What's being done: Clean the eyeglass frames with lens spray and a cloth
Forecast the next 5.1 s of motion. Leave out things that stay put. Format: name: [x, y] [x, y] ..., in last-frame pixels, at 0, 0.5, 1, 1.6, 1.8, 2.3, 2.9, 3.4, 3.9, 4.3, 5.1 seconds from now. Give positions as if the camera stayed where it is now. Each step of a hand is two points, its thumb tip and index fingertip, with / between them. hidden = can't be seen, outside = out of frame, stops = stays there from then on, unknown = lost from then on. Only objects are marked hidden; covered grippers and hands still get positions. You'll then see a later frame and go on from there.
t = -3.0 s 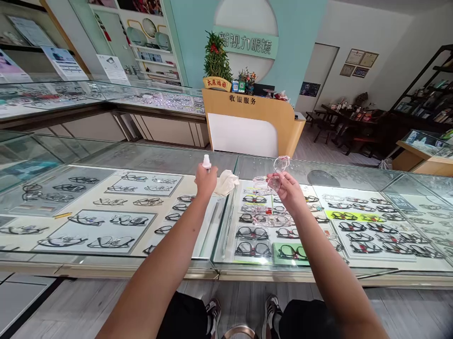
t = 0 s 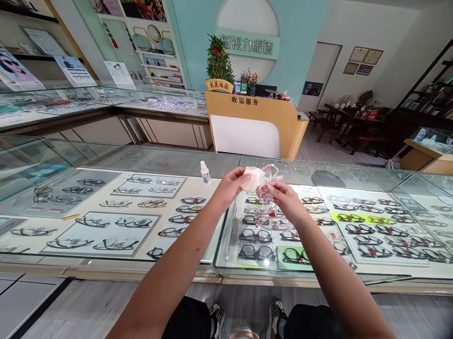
cream cleaning cloth: [251, 179] [260, 180] [257, 181] [268, 187] [266, 189] [268, 189] [267, 187] [261, 180] [248, 165] [267, 171] [271, 198]
clear pink eyeglasses with red tag: [267, 183] [265, 185] [261, 189] [260, 190] [258, 191] [259, 188] [261, 188] [264, 186] [272, 180] [271, 186] [263, 183]
left hand: [253, 176]/[250, 175] [257, 180]/[255, 176] [261, 180]/[264, 180] [263, 184]/[264, 180] [259, 176]/[260, 183] [263, 183]/[265, 181] [262, 184]/[264, 181] [252, 174]/[255, 176] [252, 179]/[252, 164] [258, 189]/[267, 171] [266, 186]/[265, 185]
right hand: [268, 186]/[265, 190] [266, 188]/[263, 192] [261, 192]/[256, 194] [259, 197]/[255, 191] [257, 199]/[252, 191] [260, 195]/[255, 187] [259, 198]/[254, 192] [266, 189]/[262, 190] [277, 180]/[270, 185] [273, 183]/[268, 193] [276, 183]/[274, 183]

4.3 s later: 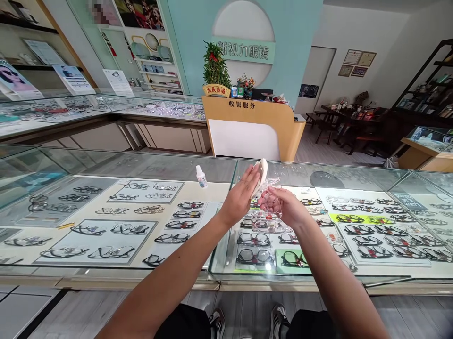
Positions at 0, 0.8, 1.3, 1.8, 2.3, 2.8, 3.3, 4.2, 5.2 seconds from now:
cream cleaning cloth: [261, 174] [266, 201] [269, 213] [264, 214] [264, 211] [267, 209] [263, 210] [245, 205] [255, 196]
left hand: [254, 193]/[262, 174] [261, 190]/[261, 188] [267, 203]/[269, 199] [269, 201]/[263, 205] [266, 197]/[264, 196] [263, 193]/[264, 195] [266, 195]/[260, 201] [243, 184]/[245, 191] [263, 200]/[262, 197]
right hand: [267, 186]/[263, 196] [271, 186]/[269, 186] [266, 192]/[263, 189] [265, 192]/[262, 189] [264, 189]/[259, 186] [265, 188]/[259, 185] [265, 190]/[263, 187] [275, 188]/[263, 186] [262, 189]/[261, 190]

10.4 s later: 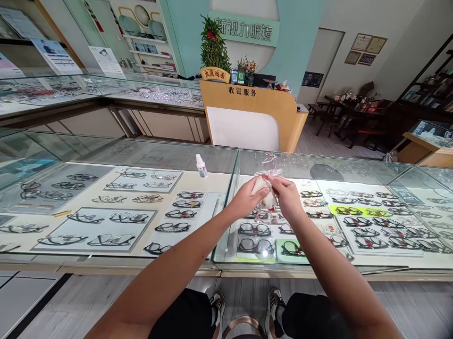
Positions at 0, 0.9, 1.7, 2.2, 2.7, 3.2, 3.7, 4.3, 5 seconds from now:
cream cleaning cloth: [263, 192] [234, 173] hidden hidden hidden hidden hidden hidden hidden
clear pink eyeglasses with red tag: [268, 174] [282, 167] [263, 175] [263, 174] [266, 175] [264, 170] [279, 158] hidden hidden
left hand: [272, 186]/[270, 183] [232, 160]/[233, 166] [256, 178]/[258, 161] [258, 183]/[261, 167] [256, 179]/[256, 165] [253, 175]/[248, 161] [260, 167]/[251, 141] unknown
right hand: [268, 176]/[263, 177] [287, 166]/[280, 171] [271, 179]/[267, 177] [274, 178]/[269, 178] [271, 180]/[276, 163] [273, 177]/[281, 161] [293, 173]/[312, 148] unknown

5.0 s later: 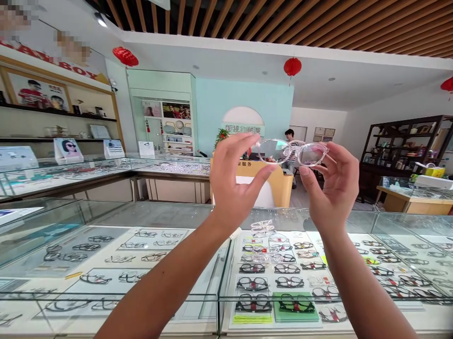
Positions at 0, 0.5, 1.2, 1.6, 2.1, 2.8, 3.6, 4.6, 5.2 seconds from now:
clear pink eyeglasses with red tag: [290, 153] [287, 155] [267, 189] [258, 208] [259, 212] [259, 214] [261, 218] [261, 223] [257, 220]
left hand: [277, 170]/[261, 138] [272, 173]/[258, 142] [259, 198]/[250, 182] [253, 216]/[246, 204] [254, 221]/[247, 208] [254, 222]/[247, 210] [256, 222]/[250, 215] [257, 226]/[254, 214] [259, 223]/[258, 228]
right hand: [301, 172]/[327, 145] [297, 175]/[325, 148] [277, 200]/[289, 184] [272, 210]/[271, 207] [274, 211]/[272, 212] [272, 213]/[271, 216] [272, 213]/[268, 216] [265, 225]/[262, 228] [258, 227]/[258, 224]

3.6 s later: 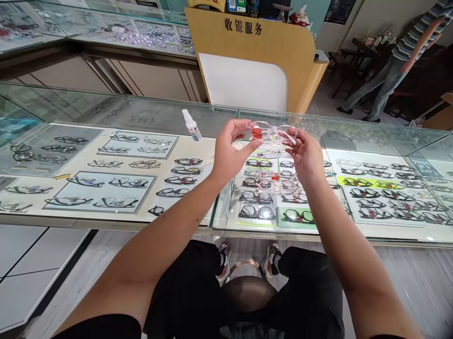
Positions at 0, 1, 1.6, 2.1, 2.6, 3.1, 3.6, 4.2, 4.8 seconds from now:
clear pink eyeglasses with red tag: [273, 135] [274, 143] [266, 138] [269, 144] [272, 161] hidden hidden hidden hidden
clear grey-purple eyeglasses: hidden hidden hidden hidden hidden hidden [272, 142] [261, 143] [269, 139]
left hand: [264, 142]/[252, 127] [265, 149]/[261, 126] [270, 145]/[265, 151] [262, 147]/[261, 149] [266, 162]/[265, 164] [273, 164]/[271, 165] [271, 148]/[270, 157] [267, 149]/[269, 152] [269, 142]/[267, 150]
right hand: [298, 128]/[287, 132] [280, 148]/[273, 151] [266, 149]/[267, 144] [291, 135]/[286, 141] [283, 148]/[279, 149] [278, 153]/[274, 153] [283, 143]/[279, 143] [275, 140]/[268, 137] [278, 137]/[273, 140]

